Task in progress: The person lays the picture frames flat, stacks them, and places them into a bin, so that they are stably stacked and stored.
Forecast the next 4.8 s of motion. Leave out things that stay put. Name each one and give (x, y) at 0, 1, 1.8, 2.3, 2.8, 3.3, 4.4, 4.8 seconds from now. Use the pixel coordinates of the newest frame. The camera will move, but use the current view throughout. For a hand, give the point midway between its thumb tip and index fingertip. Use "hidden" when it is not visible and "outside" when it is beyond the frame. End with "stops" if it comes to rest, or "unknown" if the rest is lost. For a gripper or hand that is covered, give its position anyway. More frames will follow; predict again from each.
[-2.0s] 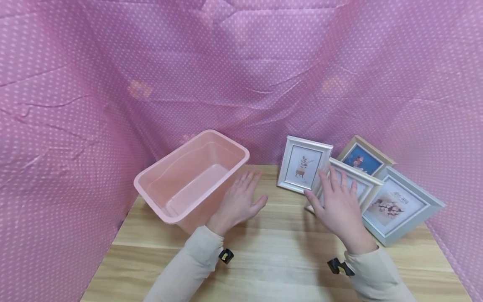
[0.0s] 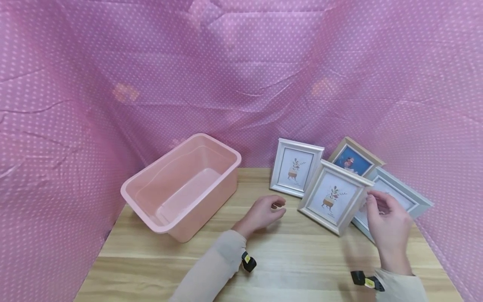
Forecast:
cream picture frame with plant print: (333, 197) (333, 197) (333, 197) (335, 198) (334, 199) (329, 200) (318, 205) (314, 208)
left hand: (281, 206) (294, 200) (298, 200) (298, 201) (296, 201) (289, 202) (276, 204) (275, 206)
right hand: (366, 193) (369, 192) (363, 191) (368, 193) (367, 191) (366, 188) (357, 189) (352, 189)

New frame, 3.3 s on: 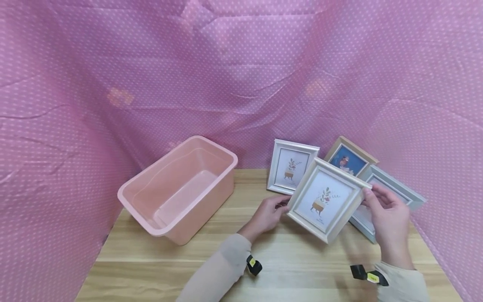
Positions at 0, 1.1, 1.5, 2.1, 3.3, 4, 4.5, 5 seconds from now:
cream picture frame with plant print: (324, 200) (313, 203) (309, 208) (304, 210) (302, 210) (302, 208) (301, 208) (296, 207)
left hand: (286, 203) (273, 204) (272, 207) (267, 212) (266, 212) (263, 216) (260, 224) (255, 220)
right hand: (360, 187) (352, 188) (347, 188) (340, 189) (339, 190) (339, 190) (337, 189) (332, 188)

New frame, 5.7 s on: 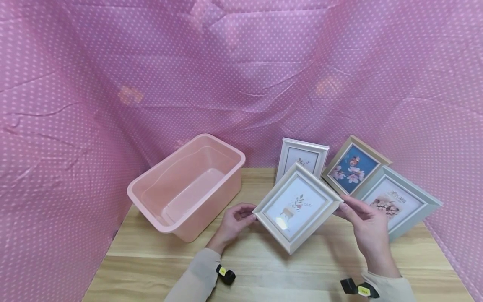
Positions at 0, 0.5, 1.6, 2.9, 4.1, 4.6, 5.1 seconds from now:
cream picture frame with plant print: (296, 206) (291, 209) (283, 210) (280, 218) stops
left hand: (251, 213) (245, 208) (242, 200) (244, 200) (245, 201) (244, 199) (251, 196)
right hand: (334, 200) (331, 212) (321, 224) (308, 237) (308, 235) (322, 226) (343, 215)

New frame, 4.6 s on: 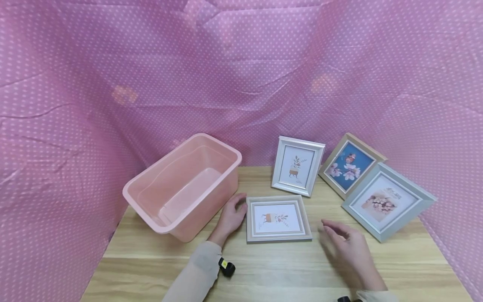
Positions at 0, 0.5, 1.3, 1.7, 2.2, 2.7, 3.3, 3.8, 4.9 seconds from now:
left hand: (242, 198) (248, 195) (268, 198) (279, 200) (293, 201) (305, 204) (314, 207) (312, 207) (305, 204)
right hand: (319, 224) (339, 212) (373, 206) (388, 208) (408, 211) (429, 216) (422, 209) (416, 208) (414, 211)

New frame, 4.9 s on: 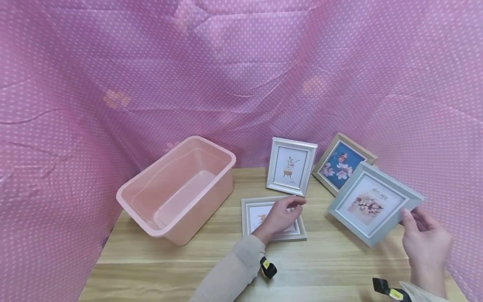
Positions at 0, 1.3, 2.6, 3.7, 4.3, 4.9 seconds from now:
gray-green picture frame with bouquet print: (370, 204) (327, 196) (306, 197) (305, 194) (302, 194) (294, 198)
left hand: (299, 204) (289, 201) (271, 195) (268, 209) (265, 211) (253, 210)
right hand: (404, 207) (355, 191) (331, 185) (332, 183) (333, 182) (330, 186)

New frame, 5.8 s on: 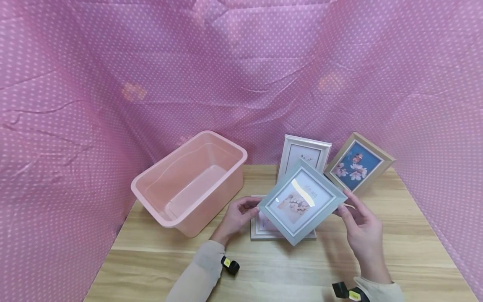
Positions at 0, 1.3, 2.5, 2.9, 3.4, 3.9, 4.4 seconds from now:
gray-green picture frame with bouquet print: (299, 201) (290, 205) (285, 209) (283, 209) (282, 211) stops
left hand: (255, 205) (247, 198) stops
right hand: (336, 198) (324, 217) (319, 226) (316, 227) (312, 228) (308, 231) (306, 231)

